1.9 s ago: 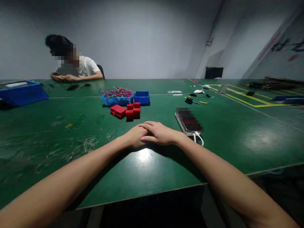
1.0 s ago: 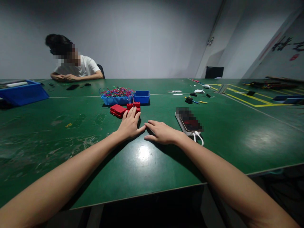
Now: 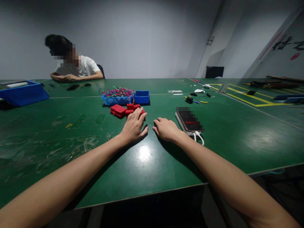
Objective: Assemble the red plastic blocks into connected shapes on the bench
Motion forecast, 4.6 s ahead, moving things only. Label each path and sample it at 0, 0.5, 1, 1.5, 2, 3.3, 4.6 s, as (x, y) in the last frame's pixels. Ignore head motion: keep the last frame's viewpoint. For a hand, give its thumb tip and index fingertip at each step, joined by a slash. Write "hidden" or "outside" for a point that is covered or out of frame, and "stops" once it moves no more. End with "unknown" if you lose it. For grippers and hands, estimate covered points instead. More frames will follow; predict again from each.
red U-shaped plastic bracket: (140, 111) (144, 116) (151, 121) (154, 119) (151, 121) stops
left hand: (147, 127)/(147, 114) (149, 129)/(151, 119) (148, 129)/(149, 122) (148, 129)/(152, 124) (148, 121)/(148, 126) stops
right hand: (153, 127)/(155, 125) (156, 125)/(155, 124) (156, 122)/(156, 126) (153, 117)/(150, 118) (146, 118)/(149, 121) (150, 118)/(146, 117) (150, 118)/(145, 117)

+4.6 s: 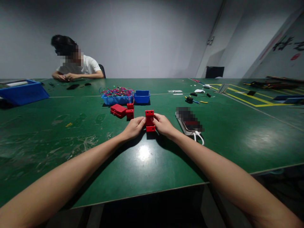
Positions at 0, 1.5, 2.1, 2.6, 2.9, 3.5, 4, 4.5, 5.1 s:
red U-shaped plastic bracket: (150, 121) (151, 121) (150, 121) (153, 116) (150, 120) (145, 116) (151, 115) (150, 116) (152, 125)
left hand: (147, 119)/(149, 124) (148, 119)/(149, 125) (148, 119)/(149, 125) (148, 118)/(150, 122) (148, 118)/(146, 109) (143, 114)/(143, 115) (150, 121)/(145, 109) (149, 120)/(144, 111) (154, 131)/(153, 118)
right hand: (150, 118)/(145, 117) (149, 120)/(146, 118) (149, 120)/(147, 119) (151, 114)/(149, 112) (148, 116)/(148, 113) (143, 125)/(145, 112) (160, 107)/(153, 113) (156, 109)/(153, 114) (148, 115)/(150, 119)

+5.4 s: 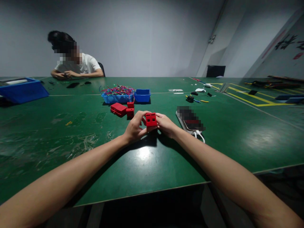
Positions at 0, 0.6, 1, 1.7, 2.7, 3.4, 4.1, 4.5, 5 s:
red U-shaped plastic bracket: (151, 120) (147, 117) (147, 115) (150, 114) (149, 111) (149, 112) (150, 113) (150, 113) (148, 118)
left hand: (154, 127)/(152, 115) (148, 114)/(144, 111) (146, 111)/(142, 109) (150, 114)/(147, 114) (147, 113)/(143, 105) (148, 116)/(147, 119) (151, 120)/(148, 115) (149, 118)/(146, 113) (143, 114)/(139, 108)
right hand: (149, 116)/(149, 118) (150, 112)/(149, 115) (149, 112)/(151, 115) (150, 112)/(151, 113) (159, 104)/(154, 117) (155, 105)/(154, 113) (154, 104)/(154, 116) (158, 103)/(154, 112) (153, 109)/(147, 119)

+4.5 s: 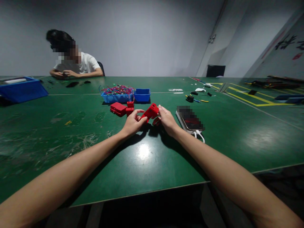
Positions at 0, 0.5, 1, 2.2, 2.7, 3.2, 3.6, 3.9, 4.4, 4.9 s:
left hand: (148, 118)/(145, 113) (142, 113)/(138, 107) (145, 115)/(143, 105) (148, 117)/(149, 121) (147, 115)/(149, 119) (147, 115)/(149, 119) (149, 115)/(150, 120) (149, 115)/(150, 121) (147, 116)/(149, 124) (126, 106)/(127, 91)
right hand: (157, 103)/(154, 111) (153, 108)/(146, 118) (147, 117)/(148, 117) (147, 113)/(147, 119) (147, 113)/(146, 118) (148, 113)/(146, 118) (148, 113)/(147, 118) (148, 113)/(147, 119) (151, 116)/(148, 117) (153, 117)/(150, 116)

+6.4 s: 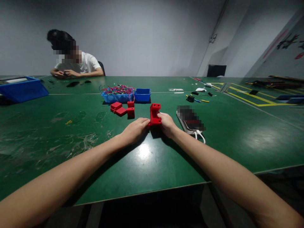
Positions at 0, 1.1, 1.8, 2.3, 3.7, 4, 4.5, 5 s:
red U-shaped plastic bracket: (155, 115) (150, 119) stops
left hand: (147, 127)/(152, 124) (153, 133)/(145, 102) (151, 132)/(147, 110) (151, 131)/(146, 109) (151, 132)/(149, 110) stops
right hand: (154, 115)/(154, 116) (150, 115)/(150, 118) (155, 113)/(162, 107) (154, 114)/(159, 111) (164, 101)/(162, 111) (161, 106)/(162, 109) (154, 113)/(160, 110) (157, 111)/(161, 108)

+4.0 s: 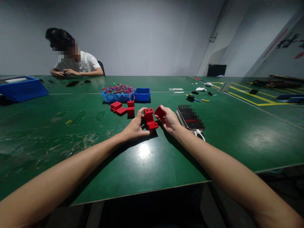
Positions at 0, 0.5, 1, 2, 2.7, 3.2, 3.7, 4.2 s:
right hand: (161, 106)/(162, 108) (154, 112)/(160, 109) (157, 110)/(161, 107) (155, 113)/(160, 110) (156, 109)/(160, 109) (157, 115)/(156, 107) (158, 117)/(159, 110) (156, 109)/(157, 108)

